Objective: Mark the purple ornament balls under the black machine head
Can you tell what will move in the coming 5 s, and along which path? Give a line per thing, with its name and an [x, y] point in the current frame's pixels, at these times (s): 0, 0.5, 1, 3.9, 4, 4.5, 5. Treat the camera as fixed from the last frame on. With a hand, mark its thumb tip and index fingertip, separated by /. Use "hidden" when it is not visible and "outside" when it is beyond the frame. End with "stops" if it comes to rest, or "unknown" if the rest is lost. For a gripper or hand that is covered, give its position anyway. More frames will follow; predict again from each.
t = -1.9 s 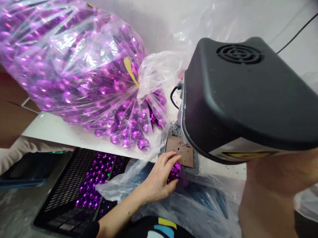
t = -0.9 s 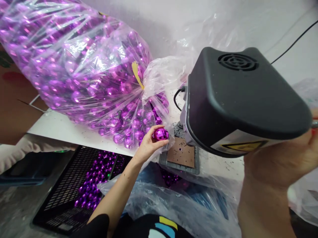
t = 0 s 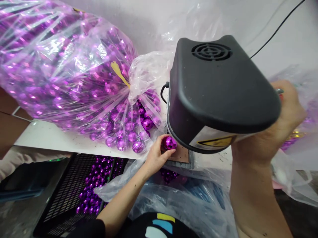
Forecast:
purple ornament ball: [169, 143] [174, 146] [167, 140] [176, 145] [176, 149] hidden hidden
purple ornament ball: hidden hidden hidden hidden hidden [150, 126] [150, 137]
red-handled machine lever: [280, 95] [280, 91] [282, 91] [280, 153] [291, 126] [288, 119] [289, 116]
left hand: [173, 149]/[171, 138] [179, 152]/[178, 141] [172, 144]/[170, 135] [181, 151]/[178, 139] [179, 154]/[177, 142] [153, 132]/[155, 123] [152, 142]/[149, 125]
right hand: [263, 87]/[243, 101] [269, 87]/[241, 101] [272, 87]/[243, 100] [242, 144]/[239, 134] [273, 119]/[251, 115] [268, 106]/[248, 109] [275, 105]/[246, 107]

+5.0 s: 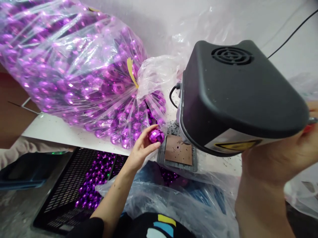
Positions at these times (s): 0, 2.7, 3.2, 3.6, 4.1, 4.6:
purple ornament ball: hidden hidden [153, 134] [166, 155] [171, 153] [174, 143]
red-handled machine lever: [310, 124] hidden hidden hidden [299, 99] [297, 100]
left hand: [158, 141]/[156, 125] [150, 139]/[155, 135] [157, 138]/[154, 126] [164, 152]/[170, 146] [169, 148]/[173, 146] [177, 147]/[175, 139]

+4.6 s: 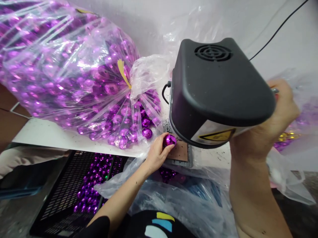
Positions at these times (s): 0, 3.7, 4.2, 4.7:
purple ornament ball: [147, 133] [147, 135] [156, 139] [168, 141]
left hand: [173, 144]/[171, 137] [150, 137]/[150, 128] [158, 142]/[156, 130] [173, 145]/[170, 135]
right hand: [257, 83]/[241, 98] [277, 102]/[246, 104] [260, 93]/[243, 101] unknown

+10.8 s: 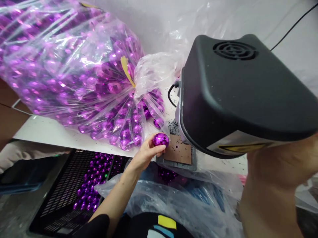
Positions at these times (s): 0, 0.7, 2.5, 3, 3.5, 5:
purple ornament ball: [160, 140] [171, 143] [179, 146] stops
red-handled machine lever: hidden hidden [245, 177] [242, 176] [239, 175] hidden
left hand: [165, 146]/[164, 136] [177, 148]/[173, 137] [186, 152]/[184, 141] [186, 152]/[183, 140] stops
right hand: [304, 102]/[263, 113] [286, 89]/[261, 100] [231, 167]/[228, 168] unknown

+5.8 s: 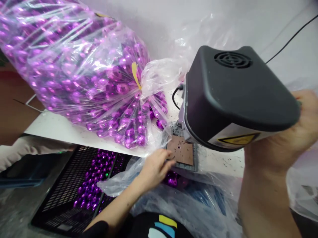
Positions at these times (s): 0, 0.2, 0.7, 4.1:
purple ornament ball: [161, 123] [162, 121] [161, 136] [181, 148]
left hand: [172, 158]/[173, 151] [161, 126]/[166, 121] [159, 134]/[160, 127] [187, 154]/[183, 141]
right hand: [273, 94]/[260, 105] [274, 93]/[259, 104] [278, 92]/[258, 103] [293, 115]/[267, 114]

